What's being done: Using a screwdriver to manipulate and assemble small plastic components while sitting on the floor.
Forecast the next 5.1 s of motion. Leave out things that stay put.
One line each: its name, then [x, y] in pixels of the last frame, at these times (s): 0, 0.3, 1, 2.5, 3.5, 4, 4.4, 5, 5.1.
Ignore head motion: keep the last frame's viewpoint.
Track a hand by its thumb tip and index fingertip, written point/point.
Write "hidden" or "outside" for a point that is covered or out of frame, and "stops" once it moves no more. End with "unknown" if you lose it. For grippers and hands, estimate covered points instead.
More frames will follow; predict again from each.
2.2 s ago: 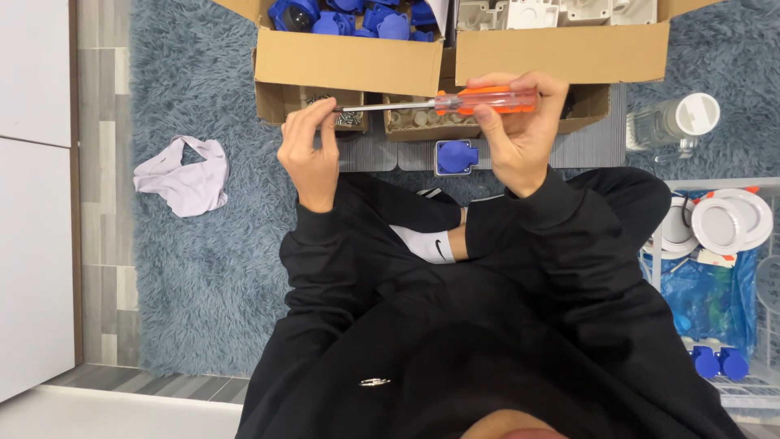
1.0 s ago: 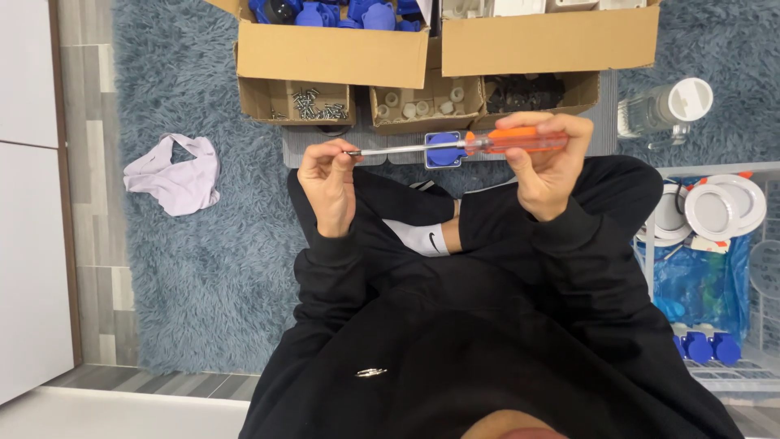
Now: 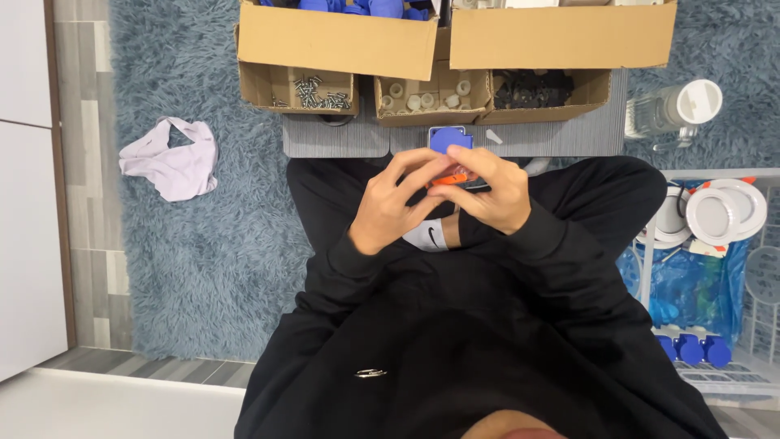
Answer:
orange-handled screwdriver: [451, 174] [418, 162] [358, 148] [407, 151] [406, 150] [407, 153] [418, 159] stops
left hand: [450, 187]/[448, 154] [431, 177]/[414, 141] [383, 154]/[321, 133] [408, 171]/[420, 139] [433, 174]/[412, 128] [432, 167]/[422, 121] [445, 191]/[437, 135] [427, 160]/[440, 122] [420, 157]/[442, 124]
right hand: [433, 188]/[450, 147] [445, 184]/[468, 128] [430, 175]/[444, 147] [433, 166]/[443, 141] stops

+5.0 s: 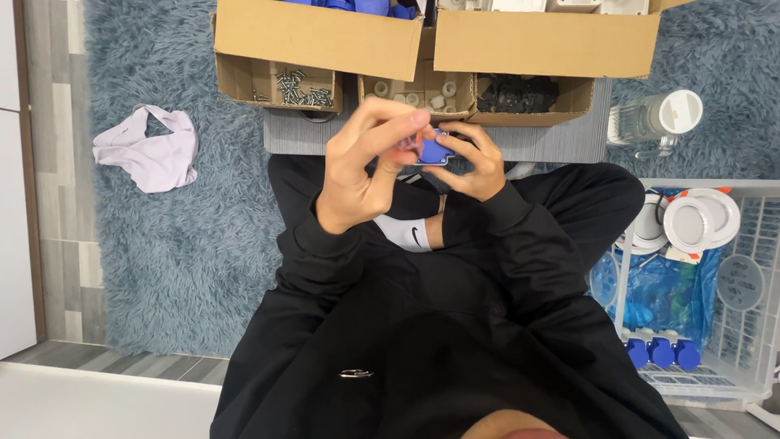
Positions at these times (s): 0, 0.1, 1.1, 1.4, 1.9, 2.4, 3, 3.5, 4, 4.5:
left hand: [419, 152]/[433, 115] [412, 149]/[435, 117] [427, 169]/[434, 120] [412, 150]/[434, 121] [413, 150]/[436, 119] [412, 151]/[429, 118] [432, 156]/[428, 112] [420, 156]/[429, 112] stops

